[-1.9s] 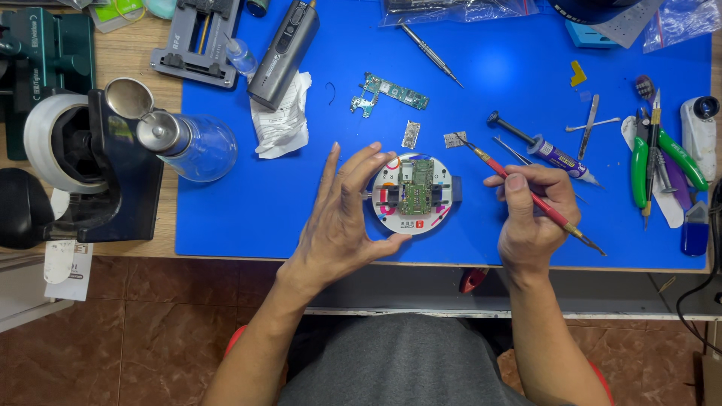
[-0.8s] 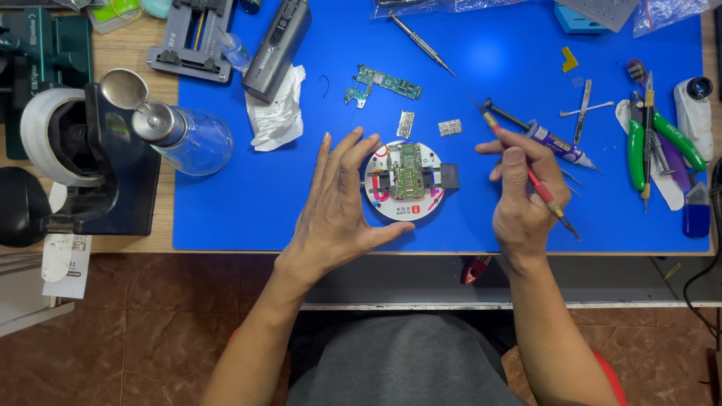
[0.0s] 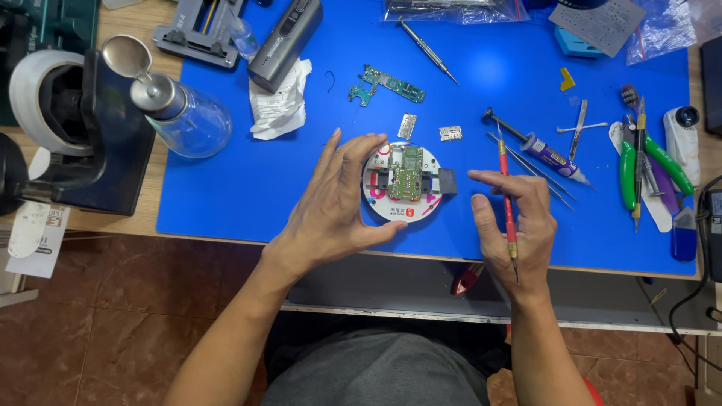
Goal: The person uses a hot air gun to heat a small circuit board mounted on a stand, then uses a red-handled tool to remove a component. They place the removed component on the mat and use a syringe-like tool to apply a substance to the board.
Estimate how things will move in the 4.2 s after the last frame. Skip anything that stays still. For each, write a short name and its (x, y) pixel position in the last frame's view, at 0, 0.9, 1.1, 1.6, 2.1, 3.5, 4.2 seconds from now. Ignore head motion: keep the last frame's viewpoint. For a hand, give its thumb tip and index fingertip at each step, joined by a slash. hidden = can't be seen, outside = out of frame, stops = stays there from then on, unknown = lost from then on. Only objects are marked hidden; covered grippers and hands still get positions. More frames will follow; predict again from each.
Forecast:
red-handled craft knife: (508, 206) (484, 196) (487, 195) (505, 215) (500, 216) (499, 152) (498, 155)
left hand: (405, 227)/(384, 138) (415, 231)/(388, 139) (409, 228)/(388, 142) (412, 236)/(388, 140) (400, 234)/(391, 152) (400, 123)/(405, 109) (393, 92)/(400, 88)
right hand: (476, 198)/(478, 177) (455, 202)/(462, 167) (456, 201)/(465, 166) (474, 218)/(484, 196) (474, 217)/(480, 200) (475, 129)/(461, 134) (464, 136)/(455, 129)

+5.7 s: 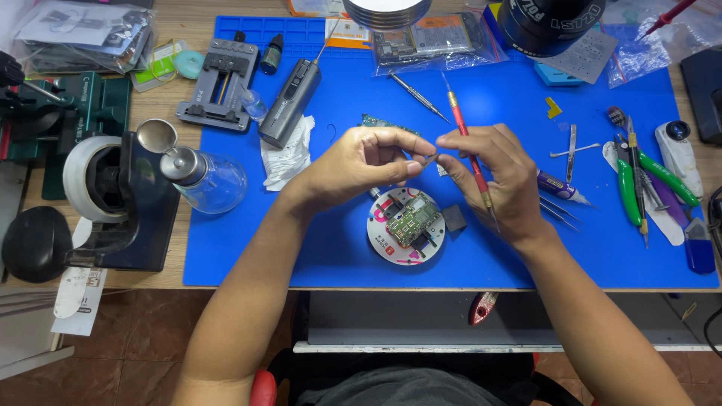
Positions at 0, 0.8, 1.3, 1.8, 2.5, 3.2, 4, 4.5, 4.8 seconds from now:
red-handled craft knife: (470, 152) (470, 161) (474, 162) (467, 166) (470, 164) stops
small rectangular metal SIM socket: (429, 159) (427, 156) (428, 162) (428, 162) (429, 161) (431, 161) (412, 162) (408, 170) (405, 170)
left hand: (423, 171)/(434, 151) (408, 165)/(410, 118) (412, 168)/(413, 102) (417, 168)/(415, 98) (414, 162)/(421, 145) (416, 166)/(419, 156) (417, 162)/(419, 163) (404, 164)/(413, 154) (404, 174)/(409, 161)
right hand: (439, 155)/(440, 142) (439, 157)/(441, 153) (437, 172)/(443, 149) (433, 175)/(439, 157) (434, 172)/(440, 152) (442, 165)/(440, 155) (445, 163)/(440, 162) (449, 155)/(442, 150) (447, 156)/(441, 151)

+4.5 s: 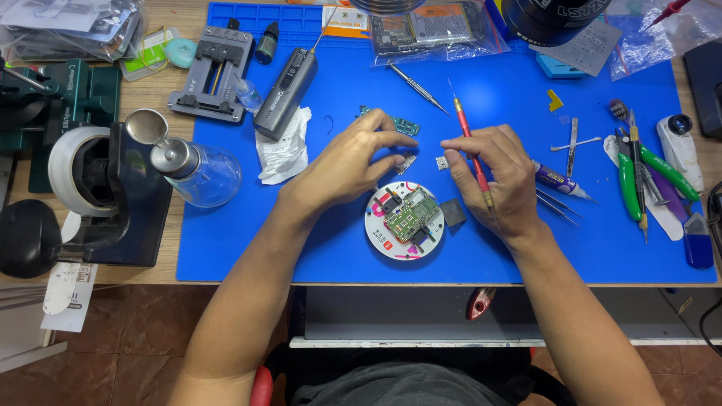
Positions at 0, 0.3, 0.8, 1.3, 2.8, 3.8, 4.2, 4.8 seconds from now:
red-handled craft knife: (474, 155) (473, 155) (473, 155) (474, 155) (462, 153) (478, 149) (478, 149) (459, 157)
small rectangular metal SIM socket: (406, 164) (403, 164) (400, 164) (390, 158) (389, 163) (387, 161) (389, 151) (413, 152)
left hand: (402, 158)/(411, 147) (402, 167)/(407, 154) (402, 155)/(399, 150) (398, 159)/(391, 151) (403, 133)/(407, 128) (389, 164)/(388, 154) (392, 157)/(387, 146) (417, 161)/(410, 149)
right hand: (448, 148)/(441, 143) (447, 149)/(440, 144) (446, 149)/(439, 144) (447, 150)/(440, 145) (435, 155)/(434, 146) (451, 146)/(453, 141) (452, 146)/(454, 141) (425, 171)/(433, 147)

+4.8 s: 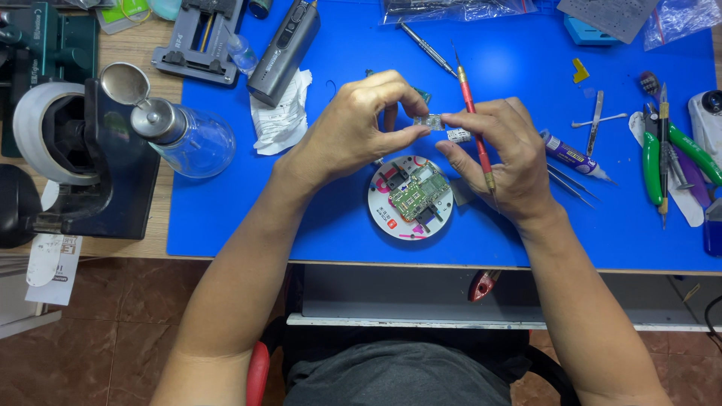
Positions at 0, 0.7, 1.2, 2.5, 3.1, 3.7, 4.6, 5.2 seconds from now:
round white holder with green circuit board: (411, 198) (411, 198) (411, 198) (356, 205) (355, 200) (389, 198) (405, 203) (407, 203)
red-handled craft knife: (476, 130) (496, 122) (503, 121) (429, 193) (464, 188) (571, 156) (575, 150) (575, 150)
small rectangular metal SIM socket: (428, 122) (447, 115) (453, 114) (357, 139) stops
purple syringe with black plunger: (553, 144) (553, 144) (553, 144) (553, 144) (553, 144) (553, 144) (617, 149) (475, 181)
small gray square pad: (461, 193) (461, 193) (461, 193) (422, 202) stops
left hand: (429, 133)/(423, 119) (431, 127)/(434, 102) (434, 129)/(438, 101) (353, 254)/(368, 163) (367, 240)/(331, 158) (402, 239)/(365, 155) (415, 251)/(384, 154) (416, 253)/(383, 152)
right hand: (436, 144)/(448, 118) (454, 128)/(460, 108) (456, 127)/(462, 106) (411, 206)/(403, 187) (451, 189)/(439, 170) (594, 134)/(585, 115) (684, 138)/(658, 110) (604, 198)/(533, 212)

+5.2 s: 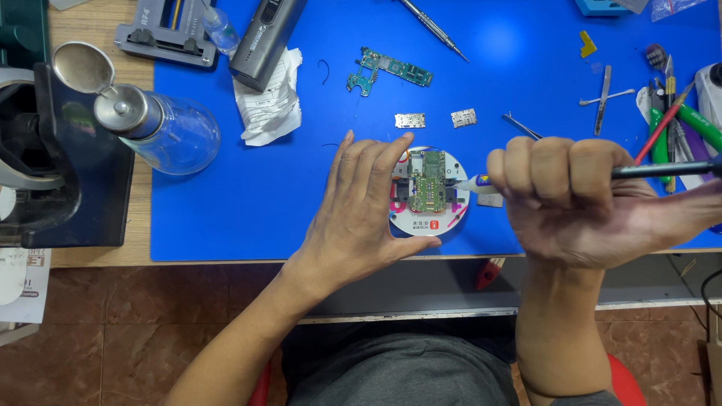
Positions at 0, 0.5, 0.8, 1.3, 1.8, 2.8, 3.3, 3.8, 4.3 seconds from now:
purple syringe with black plunger: (587, 175) (580, 189) (582, 188) (573, 189) (588, 188) (595, 186) (599, 191) (587, 187) (575, 208)
right hand: outside/(600, 202) (712, 213)/(582, 213) (713, 203)/(577, 212) (698, 200)/(572, 211) (706, 202)/(575, 209) (703, 198)/(575, 205) (708, 203)/(577, 211) (687, 194)/(576, 214) (621, 211)/(568, 236)

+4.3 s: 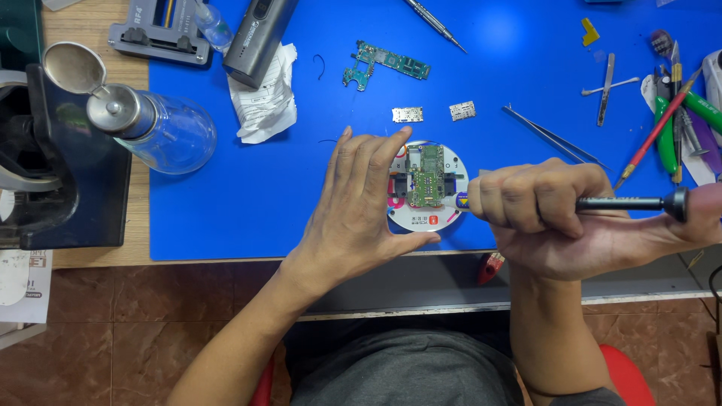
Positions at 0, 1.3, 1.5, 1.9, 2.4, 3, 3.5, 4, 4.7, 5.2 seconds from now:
right hand: (619, 204)/(566, 230) (686, 232)/(570, 237) (680, 233)/(565, 237) (684, 224)/(567, 228) (686, 226)/(569, 229) (698, 228)/(576, 231) (630, 205)/(571, 229) (674, 226)/(572, 234) stops

